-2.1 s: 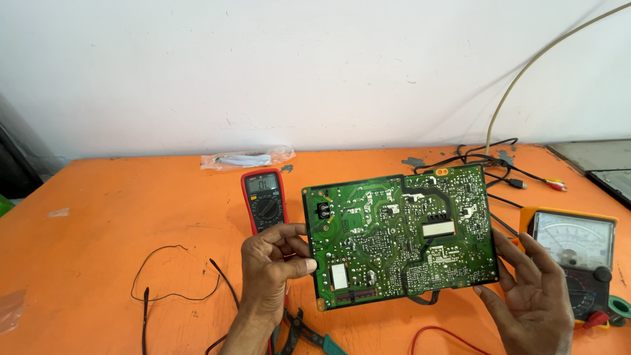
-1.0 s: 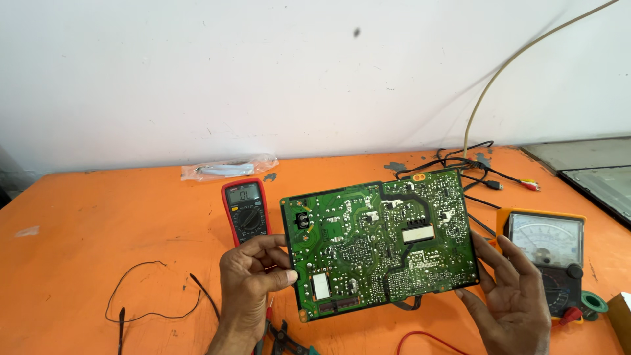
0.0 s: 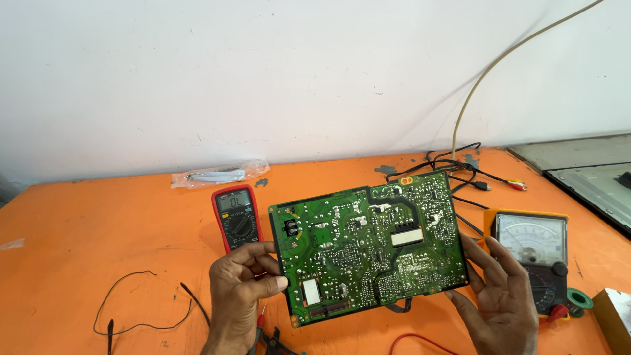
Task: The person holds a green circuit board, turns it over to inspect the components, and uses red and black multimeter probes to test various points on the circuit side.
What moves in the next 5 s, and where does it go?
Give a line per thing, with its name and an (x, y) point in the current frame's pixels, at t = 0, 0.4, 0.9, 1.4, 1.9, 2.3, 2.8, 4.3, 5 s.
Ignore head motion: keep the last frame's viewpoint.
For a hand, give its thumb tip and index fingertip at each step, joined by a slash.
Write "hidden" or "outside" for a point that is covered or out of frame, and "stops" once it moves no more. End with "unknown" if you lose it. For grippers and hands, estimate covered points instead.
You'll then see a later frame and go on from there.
left hand: (281, 284)/(281, 251) (283, 284)/(282, 251) (283, 284)/(282, 251) (276, 280)/(274, 247) stops

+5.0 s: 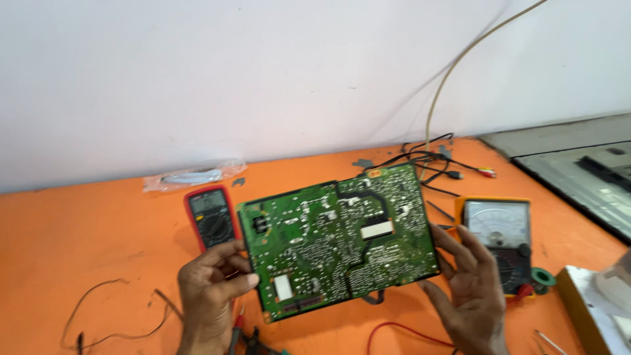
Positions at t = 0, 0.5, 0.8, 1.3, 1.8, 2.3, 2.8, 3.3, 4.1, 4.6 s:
green circuit board: (338, 242) (346, 238) (346, 239) (345, 238) (346, 239) (346, 239) (347, 240) (351, 263) (350, 294) (357, 288)
left hand: (252, 282)/(248, 246) (254, 283)/(252, 247) (253, 282)/(252, 248) (254, 283)/(252, 247) (254, 282)/(253, 248) (255, 283)/(254, 247) (255, 284)/(255, 248) (268, 298)/(270, 277) (307, 319)/(307, 302) outside
right hand: (421, 282)/(458, 227) (422, 282)/(456, 228) (422, 282)/(454, 229) (421, 283)/(454, 230) (423, 282)/(455, 229) (423, 282)/(454, 229) (425, 283)/(453, 230) (425, 294)/(444, 229) (488, 333)/(481, 306) outside

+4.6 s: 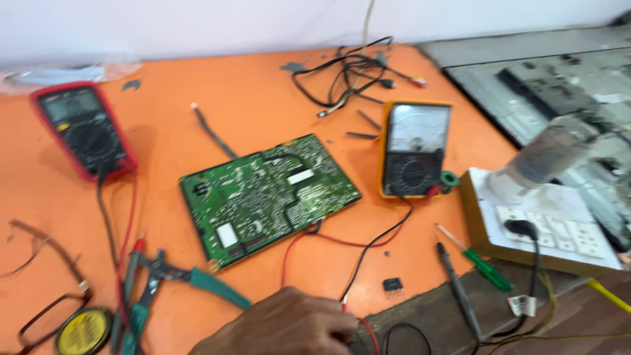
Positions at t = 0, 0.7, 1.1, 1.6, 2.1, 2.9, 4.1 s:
red multimeter probe: hidden hidden (311, 294) (185, 235) (189, 202) (210, 223) (210, 236)
black multimeter probe: hidden hidden (364, 313) (402, 221) (286, 194) (285, 210) (285, 211)
left hand: outside (340, 352)/(350, 338) (293, 308)/(294, 296) (218, 265)/(188, 251) (206, 202)/(196, 192) (223, 221)/(220, 219) (230, 235)/(230, 228)
right hand: (408, 282)/(406, 260) (367, 265)/(363, 246) (372, 245)/(367, 229) (382, 219)/(381, 207) (308, 197)/(302, 175) (284, 221)/(281, 216) (272, 221)/(272, 215)

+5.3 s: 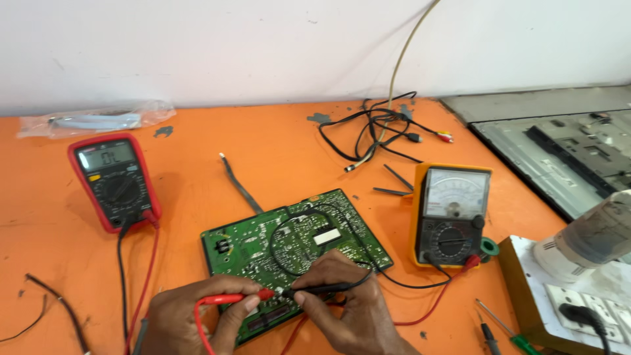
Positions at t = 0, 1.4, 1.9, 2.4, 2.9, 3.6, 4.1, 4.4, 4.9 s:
red multimeter probe: (235, 298) (231, 306) (231, 303) (230, 297) (215, 290) (216, 296) (221, 290) (223, 285) (233, 277)
black multimeter probe: (317, 290) (319, 292) (314, 301) (316, 298) (311, 303) (303, 307) (302, 314) (309, 310) (311, 306)
left hand: (253, 297)/(253, 288) (249, 309)/(247, 310) (249, 307)/(248, 302) (248, 304)/(242, 305) (231, 292)/(230, 287) (232, 302)/(233, 297) (236, 301)/(239, 297) (235, 294)/(234, 294) (247, 282)/(245, 287)
right hand: (300, 296)/(300, 290) (301, 301)/(301, 299) (294, 306)/(297, 302) (297, 305)/(295, 301) (293, 308)/(290, 299) (281, 311)/(284, 302) (279, 317)/(282, 307) (287, 317)/(288, 309) (295, 312)/(292, 307)

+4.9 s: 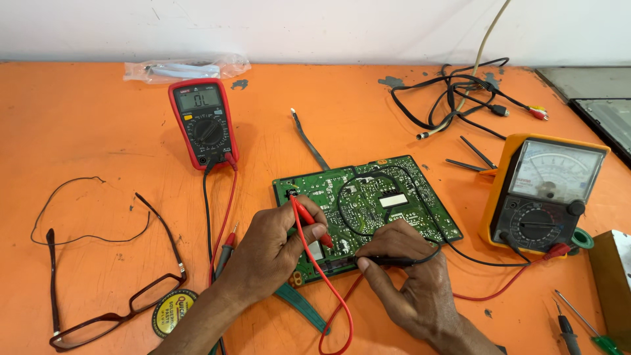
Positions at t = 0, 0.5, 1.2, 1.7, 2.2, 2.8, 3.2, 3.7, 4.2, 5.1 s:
red multimeter probe: (311, 221) (316, 225) (307, 229) (319, 226) (313, 223) (316, 229) (309, 231) (324, 224) (333, 226) (330, 227)
black multimeter probe: (383, 260) (363, 285) (362, 294) (360, 301) (394, 275) (387, 273) (382, 278) (384, 282) (374, 302) (369, 304)
left hand: (323, 227)/(320, 232) (329, 232)/(321, 234) (322, 237)/(317, 231) (328, 232)/(323, 233) (325, 227)/(324, 234) (321, 236)/(328, 236) (323, 240)/(320, 237) (336, 229)/(333, 231) (346, 233)/(340, 234) (336, 237)/(335, 233)
right hand: (365, 263)/(363, 258) (342, 280)/(346, 265) (333, 271)/(342, 271) (339, 292)/(341, 269) (374, 264)/(374, 258) (367, 259)/(368, 251) (360, 268)/(362, 259) (363, 273)/(364, 266) (354, 283)/(351, 267) (349, 290)/(351, 269)

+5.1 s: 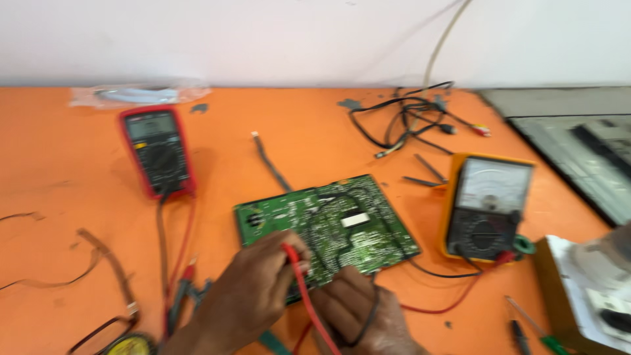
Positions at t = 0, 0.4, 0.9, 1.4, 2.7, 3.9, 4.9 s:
red multimeter probe: (292, 254) (294, 251) (285, 249) (274, 252) (273, 249) (280, 249) (238, 228)
black multimeter probe: (332, 332) (336, 328) (338, 329) (337, 324) (338, 334) hidden (344, 259)
left hand: (298, 264)/(297, 260) (306, 259)/(301, 263) (299, 258)/(299, 259) (288, 263)/(282, 266) (285, 259)/(283, 261) (292, 258)/(287, 255) (254, 224)/(254, 228)
right hand: (312, 319)/(312, 298) (316, 308)/(312, 295) (315, 309)/(311, 294) (314, 301)/(312, 289) (308, 310)/(310, 298) (309, 326)/(303, 294) (329, 259)/(326, 244)

